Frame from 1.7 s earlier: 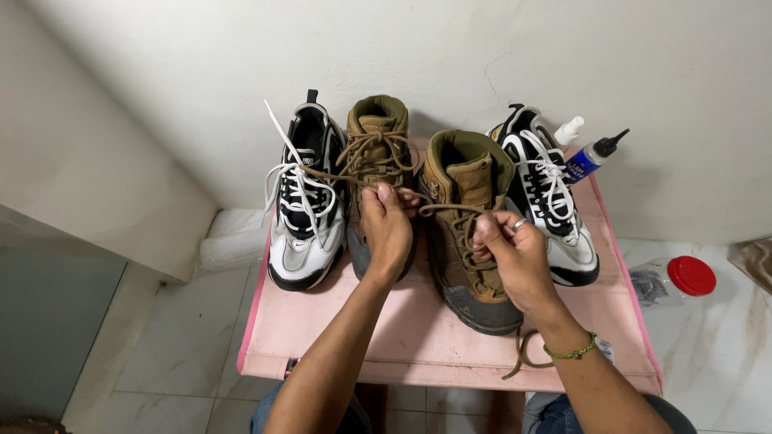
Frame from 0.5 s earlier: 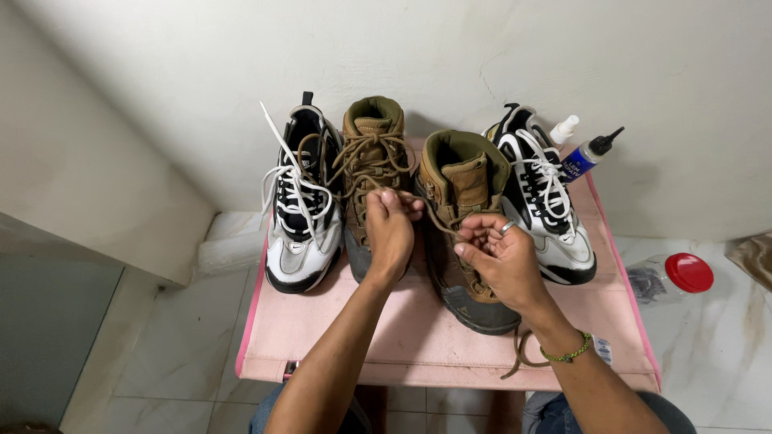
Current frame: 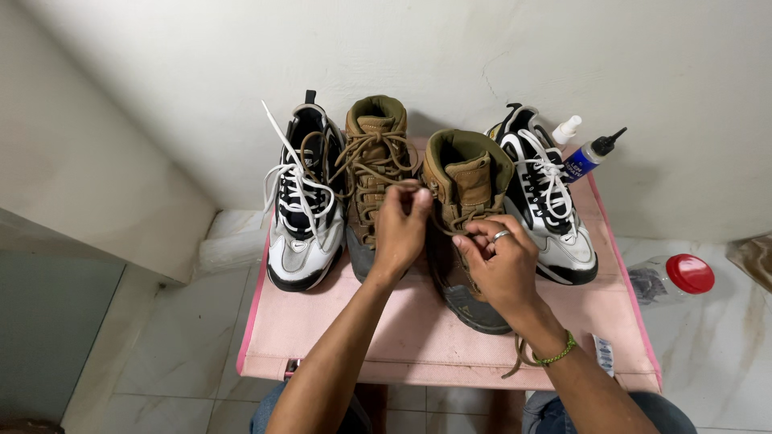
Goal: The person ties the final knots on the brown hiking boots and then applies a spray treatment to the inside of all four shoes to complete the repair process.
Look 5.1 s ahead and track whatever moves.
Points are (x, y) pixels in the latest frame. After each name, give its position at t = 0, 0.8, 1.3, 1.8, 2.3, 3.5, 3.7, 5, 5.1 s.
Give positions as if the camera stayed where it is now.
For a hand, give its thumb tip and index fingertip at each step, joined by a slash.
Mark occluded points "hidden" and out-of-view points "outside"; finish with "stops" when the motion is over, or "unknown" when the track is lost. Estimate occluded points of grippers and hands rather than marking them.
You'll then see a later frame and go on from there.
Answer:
brown boot lace: (446, 229) (454, 217) (460, 220) (477, 224) (469, 231) (469, 224) (467, 217) (407, 238) (406, 238)
left hand: (416, 186)/(419, 195) (410, 190)/(419, 198) (432, 187)/(413, 183) (473, 237)/(488, 218) (461, 226)/(462, 224) (460, 221)/(464, 211) (436, 205)/(441, 201) (510, 206)/(488, 207) (501, 204)/(487, 206)
right hand: (460, 234)/(471, 227) (478, 232)/(497, 217) (466, 239)/(494, 230) (477, 250)/(486, 236) (479, 243)/(482, 233) (481, 239)/(484, 228) (495, 236)/(497, 224) (496, 225)/(500, 219) (496, 226)/(498, 220)

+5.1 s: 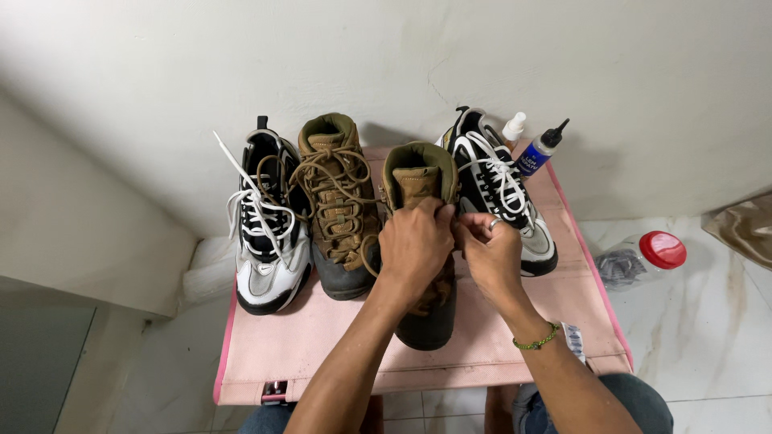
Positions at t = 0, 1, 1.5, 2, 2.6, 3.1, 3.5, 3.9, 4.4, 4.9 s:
right hand: (453, 227)/(455, 222) (456, 218)/(449, 219) stops

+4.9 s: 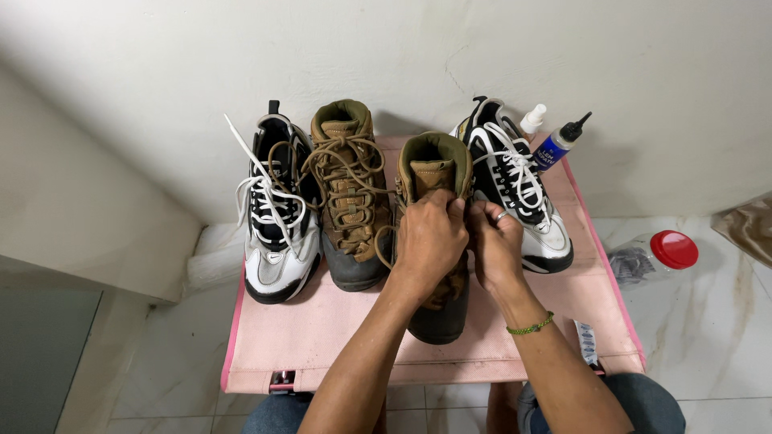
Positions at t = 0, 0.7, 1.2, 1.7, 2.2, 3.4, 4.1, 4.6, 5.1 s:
brown boot lace: (379, 241) (381, 240) (378, 241) (378, 241) (484, 188) (453, 223) (446, 219) (439, 217) (439, 218)
left hand: (457, 201)/(453, 206) (458, 199)/(454, 205) (457, 199)/(454, 205) (458, 200)/(454, 206) (463, 205)/(457, 209) (429, 246)/(428, 239) (415, 220)/(407, 219) (417, 222)/(408, 221) (414, 222)/(405, 214)
right hand: (470, 208)/(465, 205) (468, 206)/(472, 197) (472, 210)/(480, 205) (475, 198)/(467, 194) (506, 170)/(500, 172) (481, 188)/(477, 187) (492, 183)/(486, 185) (490, 185)/(487, 189) (496, 181)/(495, 181)

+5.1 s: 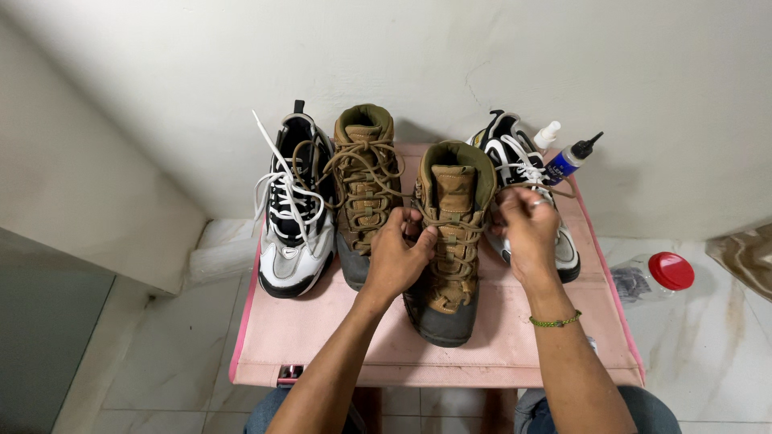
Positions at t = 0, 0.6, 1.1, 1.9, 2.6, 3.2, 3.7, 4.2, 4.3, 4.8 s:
brown boot lace: (454, 224) (453, 224) (453, 222) (452, 211) (453, 214) (452, 203) (464, 220) stops
left hand: (431, 227)/(421, 218) (410, 196)/(384, 187) (403, 196)/(400, 187) (449, 227)/(471, 223) (451, 222)/(418, 230) (389, 205)/(383, 224) (430, 217)/(430, 200) (448, 217)/(447, 212) (440, 218)/(435, 211) (444, 220)/(443, 209)
right hand: (510, 192)/(508, 192) (512, 192)/(508, 194) (525, 194)/(521, 192) (448, 233)/(453, 240) (486, 212)/(481, 213) (551, 192)/(548, 193) (510, 227)/(515, 198) (466, 231)/(462, 225) (492, 219)/(482, 221) (485, 226)/(500, 181)

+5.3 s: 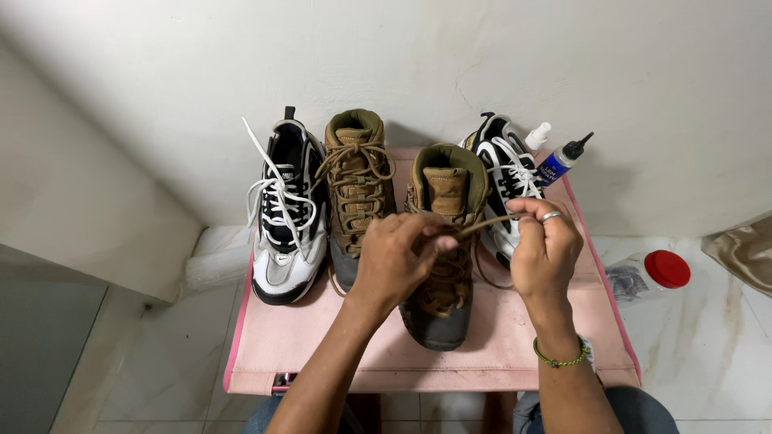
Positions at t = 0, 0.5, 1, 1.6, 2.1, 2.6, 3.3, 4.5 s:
brown boot lace: (464, 229) (446, 221) (445, 218) (444, 217) (449, 215) (450, 216) (452, 218) (466, 211)
left hand: (455, 241)/(443, 225) (420, 225)/(418, 222) (401, 212)/(400, 212) (407, 174)/(402, 172) (413, 168)/(404, 167) (426, 188)/(417, 187) (436, 215)/(424, 225) (457, 212)/(451, 218)
right hand: (527, 218)/(510, 208) (471, 235)/(479, 225) (485, 215)/(489, 218) (491, 188)/(483, 197) (490, 178)/(485, 183) (489, 175)/(491, 187) (477, 211)/(477, 221) (452, 232)/(454, 251)

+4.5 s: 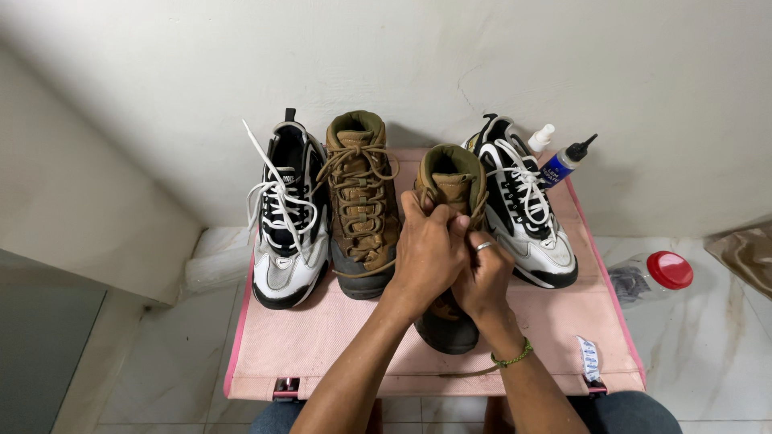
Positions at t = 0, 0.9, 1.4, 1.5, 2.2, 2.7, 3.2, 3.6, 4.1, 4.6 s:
brown boot lace: (470, 215) (462, 208) (453, 215) (440, 214) (434, 217) (429, 225) (430, 227) (457, 222) stops
left hand: (461, 215)/(455, 221) (463, 223)/(459, 232) (462, 251)/(469, 236) (455, 254)/(457, 248) (446, 265)/(444, 257) (439, 226)/(416, 196) (416, 217)/(419, 195) (446, 225)/(438, 226) (451, 252)/(455, 239) (440, 239)/(440, 212)
right hand: (456, 236)/(458, 255) (483, 217)/(480, 211) (475, 208)/(477, 208) (450, 211)/(460, 212) (439, 216)/(445, 217) (441, 216)/(444, 220) (444, 217)/(448, 221) (478, 235)/(489, 222) (468, 223)/(464, 217) (477, 250)/(449, 225)

